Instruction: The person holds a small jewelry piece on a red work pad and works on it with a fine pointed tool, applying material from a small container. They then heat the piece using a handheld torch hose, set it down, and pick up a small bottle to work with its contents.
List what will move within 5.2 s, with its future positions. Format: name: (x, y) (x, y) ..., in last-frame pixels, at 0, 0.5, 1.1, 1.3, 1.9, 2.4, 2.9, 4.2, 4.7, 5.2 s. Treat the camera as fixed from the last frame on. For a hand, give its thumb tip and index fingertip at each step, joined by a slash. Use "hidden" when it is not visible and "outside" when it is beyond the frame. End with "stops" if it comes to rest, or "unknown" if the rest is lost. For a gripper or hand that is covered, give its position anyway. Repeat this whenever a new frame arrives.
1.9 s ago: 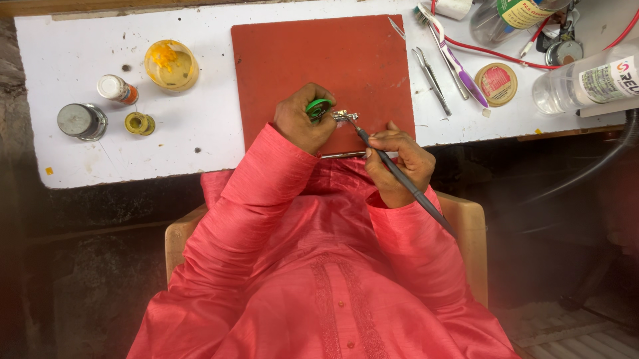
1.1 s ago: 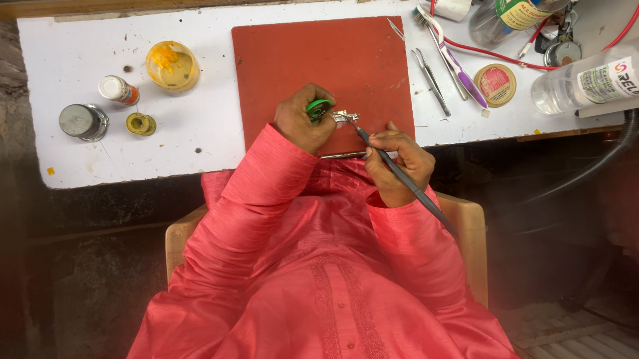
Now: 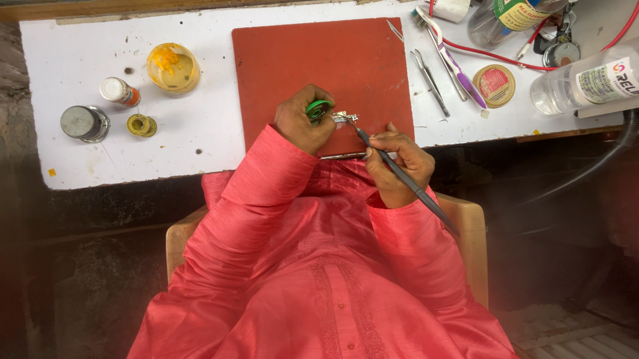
dark soldering iron: (393, 167) (394, 167) (397, 167) (399, 167) (398, 166) (400, 166) (398, 166) (399, 167) (411, 154) (411, 153)
green solder wick spool: (318, 109) (318, 109) (318, 108) (318, 108) (317, 108) (317, 108) (317, 107) (316, 107) (287, 96) (210, 77)
left hand: (329, 116)/(329, 105) (330, 116)/(330, 106) (329, 116)/(329, 105) (328, 114)/(329, 104) (330, 115)/(328, 105) (328, 115)/(329, 106) (327, 115)/(329, 104) (325, 115)/(328, 104) (302, 97)/(300, 86) (222, 76)/(202, 50)
right hand: (372, 149)/(373, 143) (372, 150)/(374, 142) (373, 149)/(375, 142) (374, 148)/(376, 142) (374, 146)/(376, 141) (375, 147)/(376, 142) (374, 146)/(376, 141) (375, 147)/(376, 142) (391, 140)/(396, 133) (389, 138)/(395, 132)

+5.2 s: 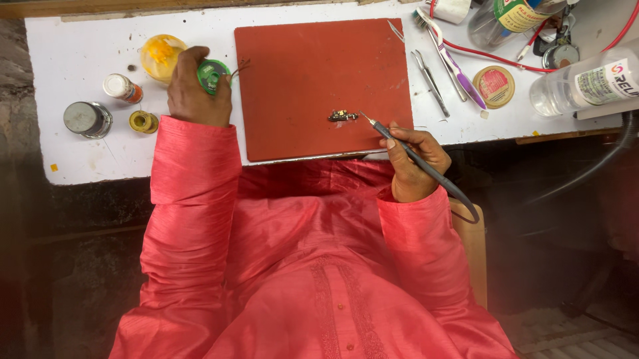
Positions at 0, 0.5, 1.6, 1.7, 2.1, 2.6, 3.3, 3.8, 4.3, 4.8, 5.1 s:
dark soldering iron: (410, 154) (413, 152) (394, 163) (393, 164) (390, 166) (388, 166) (387, 166) stops
left hand: (224, 75)/(205, 48) (327, 123)/(318, 103) (330, 120)/(330, 112) (330, 121)/(330, 112) (330, 121)/(334, 110) (331, 119)/(338, 111) (331, 117)/(338, 110) (332, 118)/(338, 110) (330, 117)/(338, 107) (333, 118)/(338, 108) (332, 119)/(335, 112)
right hand: (389, 139)/(395, 132) (394, 139)/(401, 131) (381, 152)/(389, 147) (380, 151)/(387, 146) (376, 153)/(384, 149) (375, 154)/(381, 148) (373, 152)/(378, 146) stops

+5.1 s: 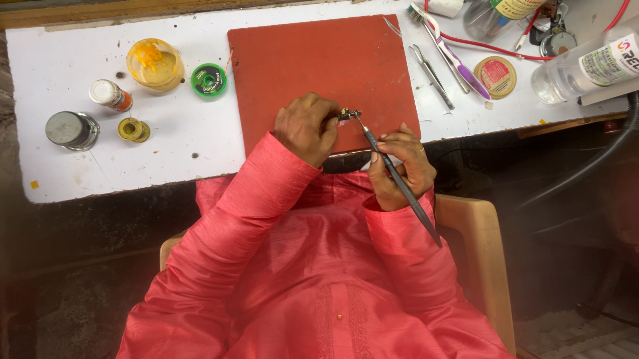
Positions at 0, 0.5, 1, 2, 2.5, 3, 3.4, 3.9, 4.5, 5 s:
dark soldering iron: (389, 166) (387, 165) (387, 165) (384, 164) (385, 165) (393, 165) (418, 157) (413, 158) (404, 158) (403, 158)
right hand: (374, 149)/(382, 145) (370, 148)/(379, 145) (372, 148)/(379, 146) (369, 149)/(374, 145) (371, 149)/(376, 145) (379, 146)/(385, 144) (398, 145)/(408, 138) (390, 147)/(397, 139) (382, 147)/(391, 139) (383, 147)/(391, 140)

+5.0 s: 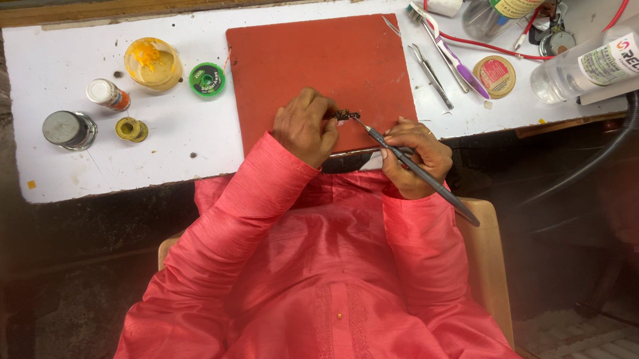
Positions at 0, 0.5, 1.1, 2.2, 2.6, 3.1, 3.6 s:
dark soldering iron: (402, 158) (402, 158) (402, 158) (401, 158) (409, 154) (422, 152) (449, 181)
right hand: (382, 147)/(390, 139) (382, 147)/(391, 140) (381, 147)/(390, 140) (381, 146)/(389, 140) (391, 143)/(399, 137) (406, 141)/(415, 134) (445, 171)/(449, 164)

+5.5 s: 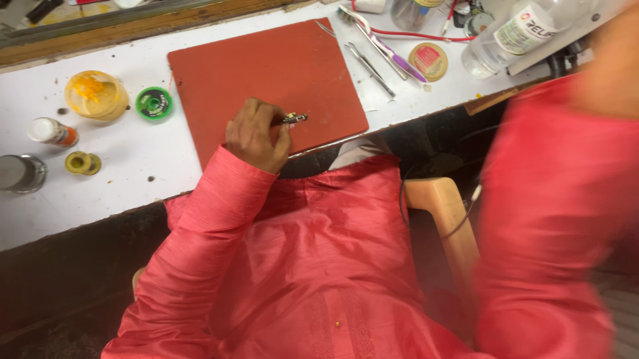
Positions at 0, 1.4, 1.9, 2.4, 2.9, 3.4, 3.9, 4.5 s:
round tub of yellow flux: (97, 97) (97, 97) (97, 97) (97, 97) (97, 97) (108, 93) (178, 101) (231, 114)
small thin metal blade: (326, 29) (325, 27) (327, 60) (329, 94) (331, 128) (342, 149) (339, 143) (264, 102)
left hand: (282, 125)/(279, 118) (286, 127)/(284, 118) (272, 113)/(257, 91) (151, 110)/(71, 85) (142, 95)/(42, 57) (139, 87)/(45, 43) (216, 109)/(145, 77) (257, 126)/(227, 93)
right hand: outside (322, 26)/(329, 17) (322, 16)/(330, 12) (371, 102)/(369, 93) (339, 133)/(337, 127) (351, 153)/(351, 147) (345, 151)/(349, 141) (276, 102)/(275, 98)

